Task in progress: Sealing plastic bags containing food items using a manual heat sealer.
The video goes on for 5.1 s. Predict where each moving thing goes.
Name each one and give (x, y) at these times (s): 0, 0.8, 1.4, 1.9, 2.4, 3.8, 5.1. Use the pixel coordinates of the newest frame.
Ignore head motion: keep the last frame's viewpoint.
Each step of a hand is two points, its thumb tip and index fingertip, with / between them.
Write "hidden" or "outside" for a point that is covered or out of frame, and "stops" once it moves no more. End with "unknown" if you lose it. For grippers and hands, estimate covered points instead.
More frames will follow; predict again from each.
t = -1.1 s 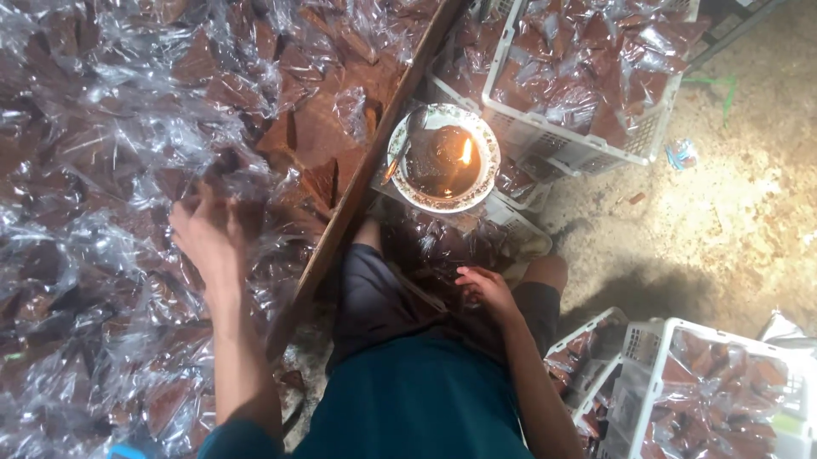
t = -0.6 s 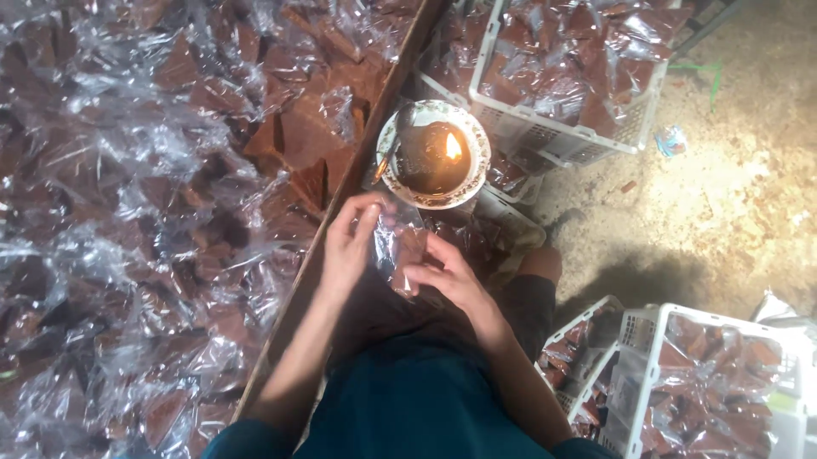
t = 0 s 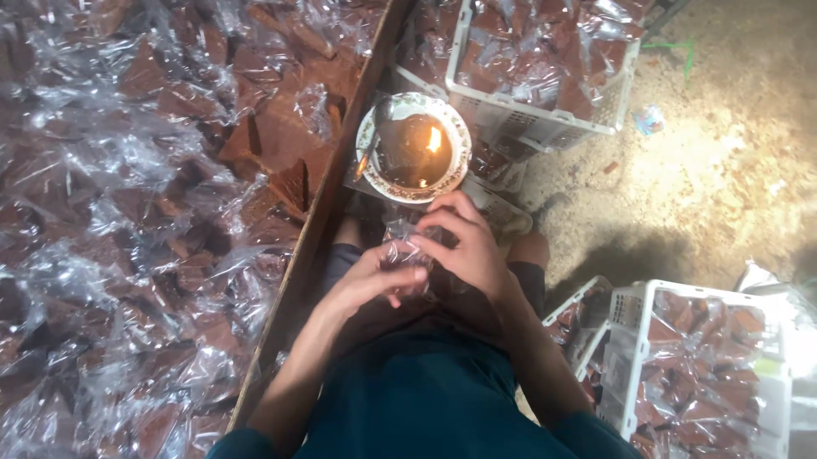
clear plastic bag with brown food piece: (406, 255) (428, 273) (416, 244) (428, 208) (420, 227) (393, 216) (414, 229)
left hand: (426, 274)/(423, 256) (444, 302)/(428, 279) (425, 249)/(421, 231) (414, 216)/(424, 226) (410, 218)/(418, 216) (389, 211)/(384, 202) (426, 252)/(413, 203)
right hand: (413, 250)/(419, 232) (431, 221)/(424, 223) (440, 241)/(438, 239) (423, 199)/(410, 200) (417, 216)/(417, 182) (425, 228)/(420, 221) (441, 203)/(427, 201)

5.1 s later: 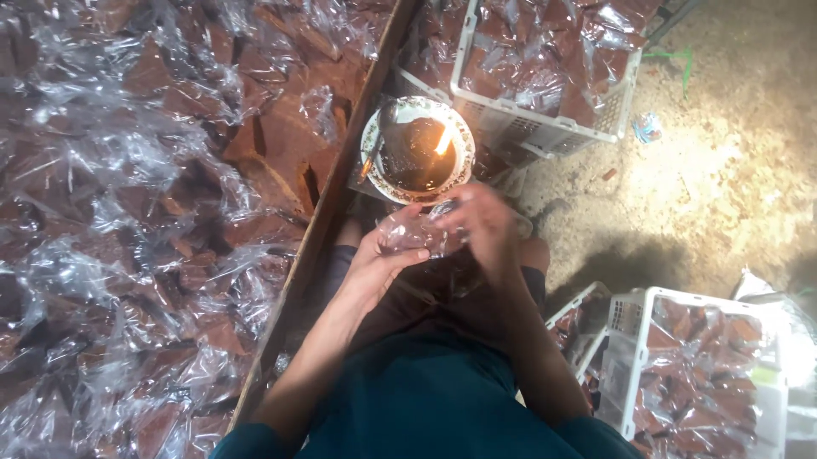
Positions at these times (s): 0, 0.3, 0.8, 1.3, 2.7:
clear plastic bag with brown food piece: (419, 233) (418, 233) (419, 236) (427, 302) (432, 203)
left hand: (431, 256)/(418, 207) (430, 249)/(413, 210) (440, 249)/(432, 226) (441, 308)/(443, 307) (411, 226)/(444, 239)
right hand: (446, 208)/(433, 206) (434, 224)/(442, 225) (449, 232)/(442, 228) (433, 280)/(421, 282) (434, 176)/(424, 178)

